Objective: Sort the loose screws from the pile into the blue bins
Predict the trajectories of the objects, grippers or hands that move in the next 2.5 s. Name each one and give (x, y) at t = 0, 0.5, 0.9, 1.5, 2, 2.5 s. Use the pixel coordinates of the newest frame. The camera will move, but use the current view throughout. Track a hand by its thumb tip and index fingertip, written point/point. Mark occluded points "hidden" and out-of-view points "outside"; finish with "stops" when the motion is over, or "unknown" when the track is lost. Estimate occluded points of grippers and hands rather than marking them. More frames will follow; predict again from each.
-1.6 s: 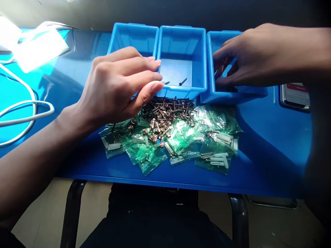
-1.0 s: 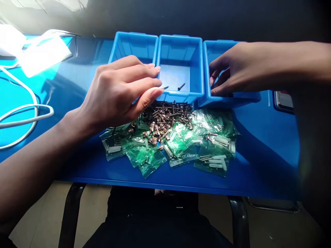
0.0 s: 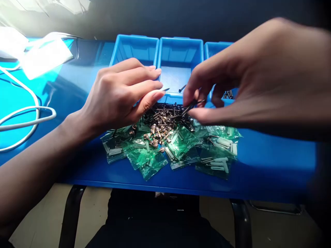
left hand: (156, 95)/(162, 88) (159, 105)/(164, 88) (158, 106)/(164, 87) (159, 102)/(163, 90) stops

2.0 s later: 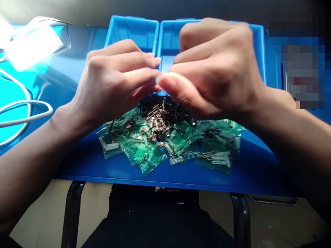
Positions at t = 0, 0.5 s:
right hand: (159, 74)/(176, 90) (196, 86)/(197, 75)

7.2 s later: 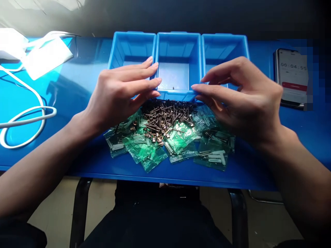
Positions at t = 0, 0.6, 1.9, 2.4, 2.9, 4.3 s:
left hand: (155, 96)/(162, 85) (149, 96)/(163, 84) (146, 98)/(162, 83) (146, 99)/(161, 83) (147, 98)/(162, 85) (150, 94)/(163, 85)
right hand: (204, 97)/(191, 88) (166, 159)/(147, 129) unknown

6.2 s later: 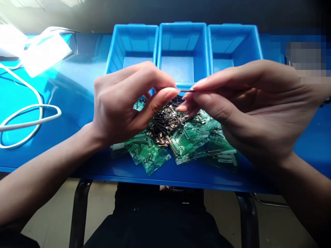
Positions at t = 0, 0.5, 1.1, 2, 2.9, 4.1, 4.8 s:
black screw: (187, 91) (227, 50) hidden hidden hidden hidden hidden
left hand: (172, 94)/(171, 93) (154, 80)/(162, 72) (156, 92)/(166, 80) (153, 91)/(164, 81) (155, 92)/(167, 82) (176, 112)/(186, 103) (180, 114)/(181, 103)
right hand: (197, 98)/(195, 88) (238, 61)/(229, 44) (201, 90)/(199, 74) (187, 117)/(174, 108) (184, 119)/(175, 116) (198, 106)/(186, 95) (194, 107)/(194, 105)

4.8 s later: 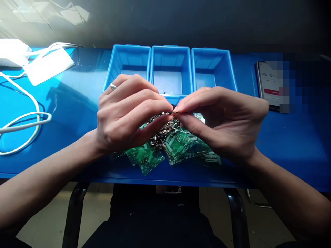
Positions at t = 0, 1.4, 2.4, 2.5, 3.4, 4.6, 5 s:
long dark screw: hidden hidden hidden hidden (166, 106) (171, 111) (172, 111)
left hand: (171, 120)/(170, 111) (155, 107)/(152, 110) (156, 107)/(152, 110) (156, 106)/(151, 111) (161, 111)/(164, 108) (169, 119)/(166, 116) (170, 118)/(168, 110)
right hand: (180, 115)/(179, 113) (189, 109)/(182, 100) (179, 117)/(171, 115) (179, 117)/(173, 117) (181, 110)/(170, 108) (179, 115)/(177, 112) (180, 114)/(177, 114)

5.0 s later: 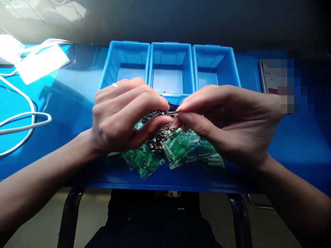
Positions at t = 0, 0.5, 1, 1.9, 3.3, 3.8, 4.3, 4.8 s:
long dark screw: (173, 112) (172, 112) (172, 109) hidden (202, 88) stops
shiny hex-head screw: hidden hidden hidden hidden hidden (172, 111) (172, 111) (181, 71)
left hand: (170, 119)/(168, 110) (165, 118)/(162, 115) (164, 113)/(168, 104) (135, 89)/(146, 99) (146, 99)/(138, 109) (167, 114)/(165, 104) (169, 118)/(167, 112) (153, 105)/(157, 99)
right hand: (182, 115)/(178, 115) (184, 114)/(181, 115) (185, 115)/(177, 115) (179, 128)/(167, 120) (179, 126)/(169, 123) (187, 114)/(177, 115) (182, 114)/(173, 112) (196, 93)/(194, 70)

